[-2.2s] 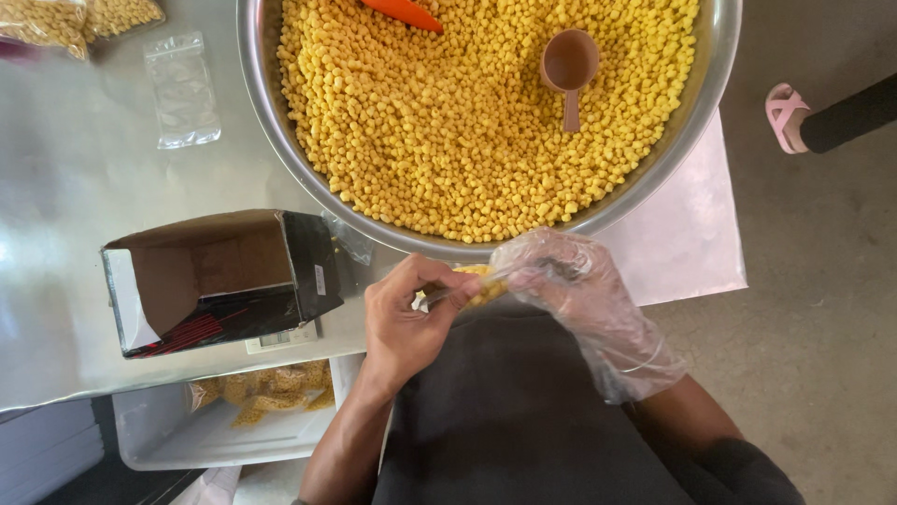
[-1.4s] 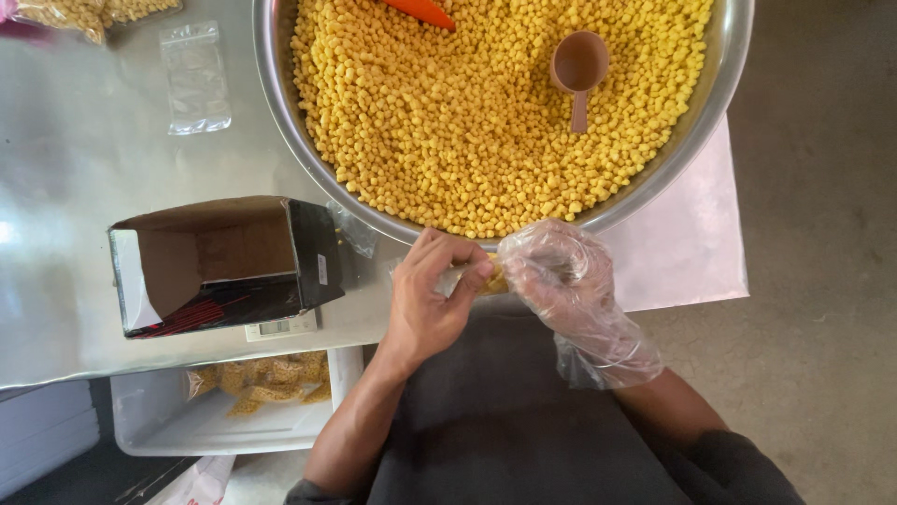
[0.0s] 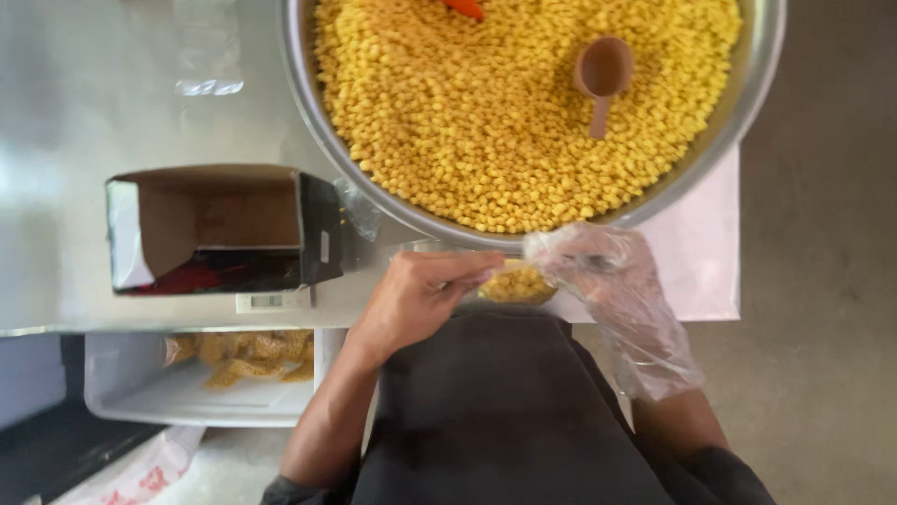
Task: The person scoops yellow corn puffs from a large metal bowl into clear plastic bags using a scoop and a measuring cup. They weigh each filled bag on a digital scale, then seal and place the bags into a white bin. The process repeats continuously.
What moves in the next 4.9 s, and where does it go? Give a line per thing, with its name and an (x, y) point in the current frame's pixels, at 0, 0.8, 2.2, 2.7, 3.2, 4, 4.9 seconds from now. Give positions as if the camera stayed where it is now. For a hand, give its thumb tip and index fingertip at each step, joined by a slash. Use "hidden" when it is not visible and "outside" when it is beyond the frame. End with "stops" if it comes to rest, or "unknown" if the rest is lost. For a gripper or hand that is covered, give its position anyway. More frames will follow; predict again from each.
clear plastic zip bag: (514, 282) (313, 402) hidden hidden hidden hidden hidden
clear plastic zip bag: hidden hidden (446, 313) (480, 324) (498, 310) (461, 321) (435, 311)
left hand: (485, 280)/(494, 260) (288, 431)/(290, 414) (487, 306)/(467, 318) (525, 335)/(493, 344) (522, 334)/(506, 339) (515, 332)/(506, 331) (486, 335)/(482, 330)
right hand: (545, 269)/(546, 257) (374, 369)/(357, 331) (511, 304)/(508, 298) (513, 315)/(507, 322) (526, 320)/(529, 329) (512, 316)/(508, 320) (446, 321)/(430, 305)

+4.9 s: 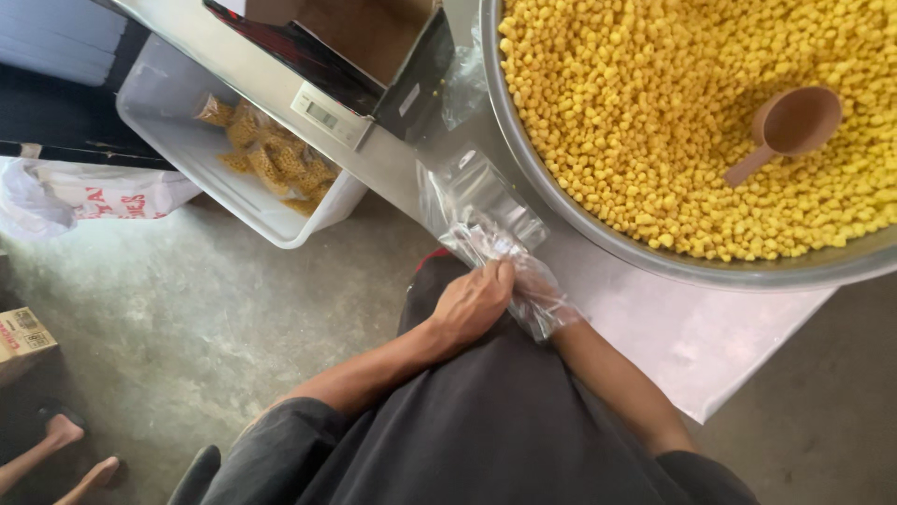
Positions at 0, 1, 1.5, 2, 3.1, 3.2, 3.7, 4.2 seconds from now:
brown measuring cup: (796, 123) (796, 123) (796, 123) (762, 112) (763, 102) (738, 105) outside outside
clear plastic zip bag: (469, 233) (447, 249) (470, 242) (491, 239) (539, 183) (568, 144) (735, 51) (794, 21)
left hand: (496, 285)/(496, 278) (463, 275)/(501, 239) (457, 265)/(481, 203) (479, 261)/(500, 203) (530, 215)/(556, 116) (563, 181)/(588, 70) (728, 99)/outside (771, 72)/outside
right hand: (473, 247)/(468, 224) (464, 285)/(458, 265) (683, 194)/(669, 189) (811, 125)/(844, 122) (745, 135)/(765, 108) (700, 142)/(712, 119) (882, 98)/outside (896, 79)/outside

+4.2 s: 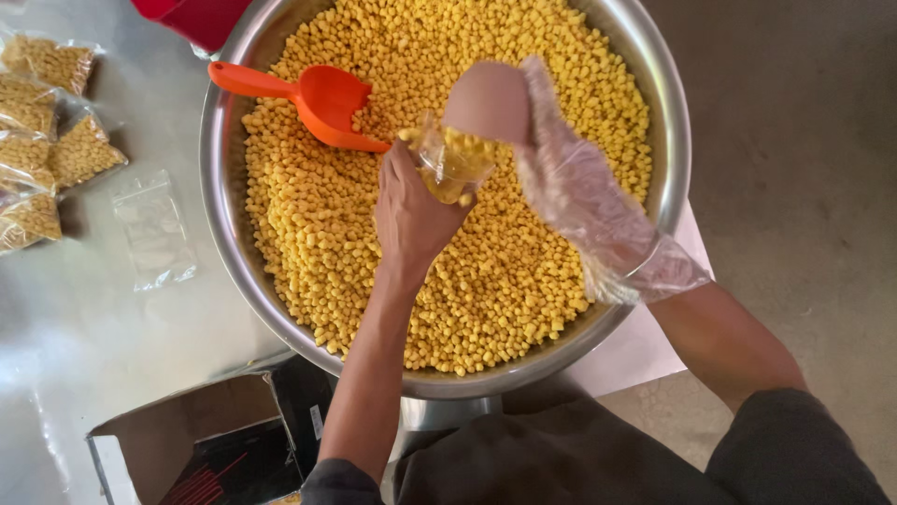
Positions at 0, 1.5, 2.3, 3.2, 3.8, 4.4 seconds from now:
brown measuring cup: (489, 104) (541, 148) (530, 117) (542, 123) (520, 159) (520, 159)
clear plastic zip bag: (448, 166) (432, 179) (483, 176) (461, 198) (500, 222) (478, 332)
left hand: (472, 191)/(402, 136) (469, 195)/(382, 138) (504, 208)/(440, 146) (497, 216)/(418, 160) (466, 288)/(411, 212) (486, 323)/(486, 285)
right hand: (531, 142)/(528, 90) (539, 160)/(523, 130) (569, 152)/(600, 119) (542, 147)/(595, 76) (524, 244)/(519, 230) (510, 268)/(505, 252)

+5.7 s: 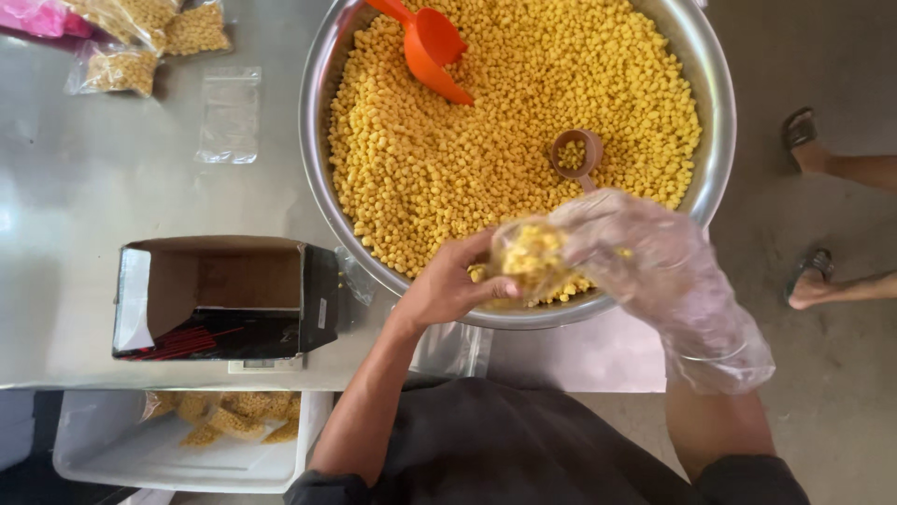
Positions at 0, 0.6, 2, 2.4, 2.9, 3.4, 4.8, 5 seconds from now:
clear plastic zip bag: (533, 258) (532, 267) (255, 264) (264, 253) (265, 253) (265, 253) (271, 371) (311, 355)
left hand: (525, 288)/(528, 236) (476, 288)/(470, 282) (261, 435)/(249, 438) (298, 422)/(302, 426) (208, 429)/(251, 414) (291, 430)/(297, 433) (219, 353)/(213, 340) (267, 344)/(262, 329)
right hand: (568, 260)/(570, 253) (577, 238)/(579, 228) (223, 258)/(228, 253) (240, 240)/(239, 225) (339, 203)/(347, 198) (473, 221)/(473, 221) (233, 345)/(235, 322) (302, 345)/(306, 333)

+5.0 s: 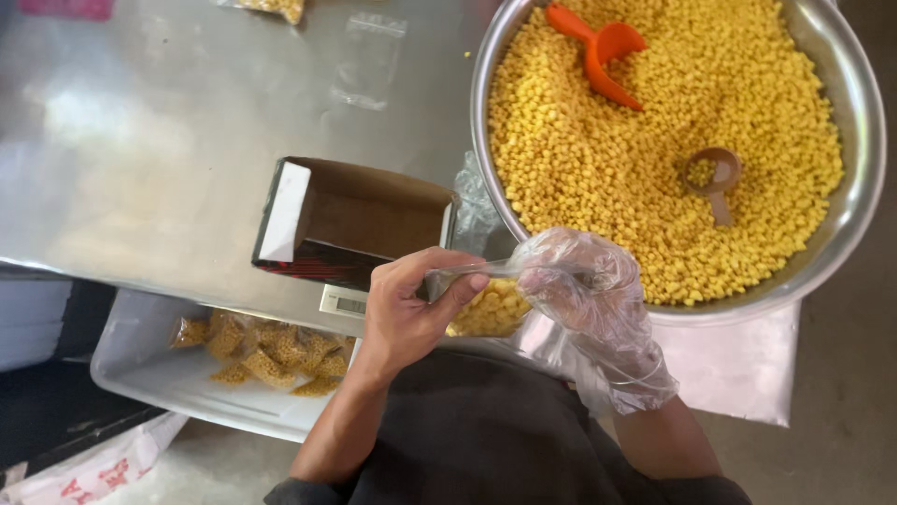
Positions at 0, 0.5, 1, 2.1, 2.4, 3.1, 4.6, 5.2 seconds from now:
clear plastic zip bag: (489, 302) (509, 302) (517, 312) (516, 326) (516, 336) (241, 384) hidden hidden
left hand: (483, 277)/(475, 262) (511, 267)/(503, 259) (509, 276)/(511, 264) (523, 305)/(531, 294) (500, 326)/(509, 317) (301, 415)/(244, 405) (566, 361)/(553, 361) (565, 384)/(550, 389)
right hand: (523, 284)/(531, 274) (548, 272)/(558, 263) (558, 286)/(564, 276) (560, 310)/(559, 304) (558, 304)/(567, 303) (630, 270)/(636, 269) (578, 367)/(571, 363) (590, 362)/(595, 367)

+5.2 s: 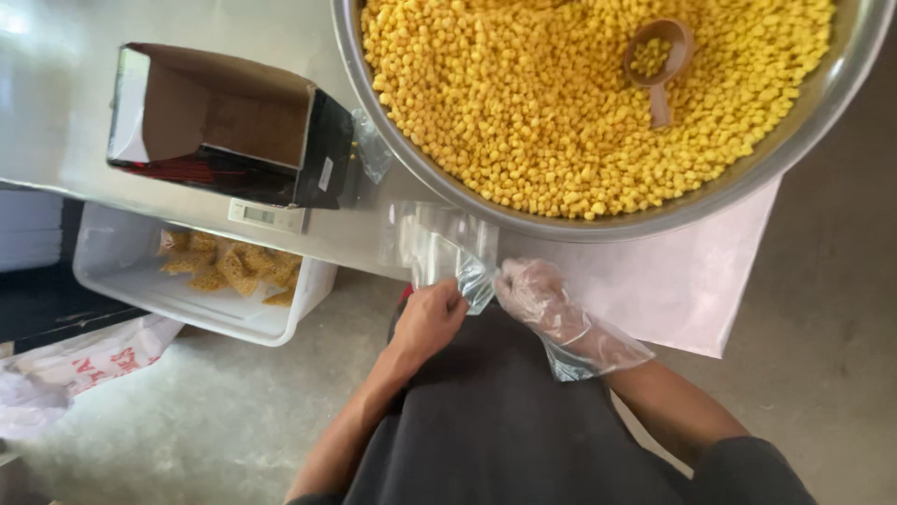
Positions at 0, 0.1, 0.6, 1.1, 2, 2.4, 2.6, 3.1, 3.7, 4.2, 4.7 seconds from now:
brown measuring cup: (657, 55) (657, 55) (657, 55) (657, 55) (657, 55) (657, 55) (657, 55) (657, 55) (657, 55) (652, 62) (614, 58)
clear plastic zip bag: (453, 267) (442, 266) (433, 247) (420, 260) (404, 233) (429, 257) (468, 295) (503, 245) (470, 245) (448, 192) (486, 106)
left hand: (461, 296)/(446, 300) (468, 290)/(452, 298) (479, 306)/(475, 300) (459, 307)/(457, 301) (476, 269)/(498, 252) (484, 285)/(498, 264) (461, 319)/(473, 256) (482, 274)/(501, 207) (459, 291)/(467, 202) (466, 240)/(441, 136) (500, 159)/(466, 33)
right hand: (494, 275)/(501, 281) (495, 274)/(493, 273) (451, 266)/(436, 267) (384, 254)/(375, 248) (435, 262)/(427, 248) (471, 290)/(459, 270) (491, 312)/(474, 289) (489, 272)/(459, 256) (494, 255)/(461, 246) (659, 105)/(668, 107) (597, 83)/(599, 109)

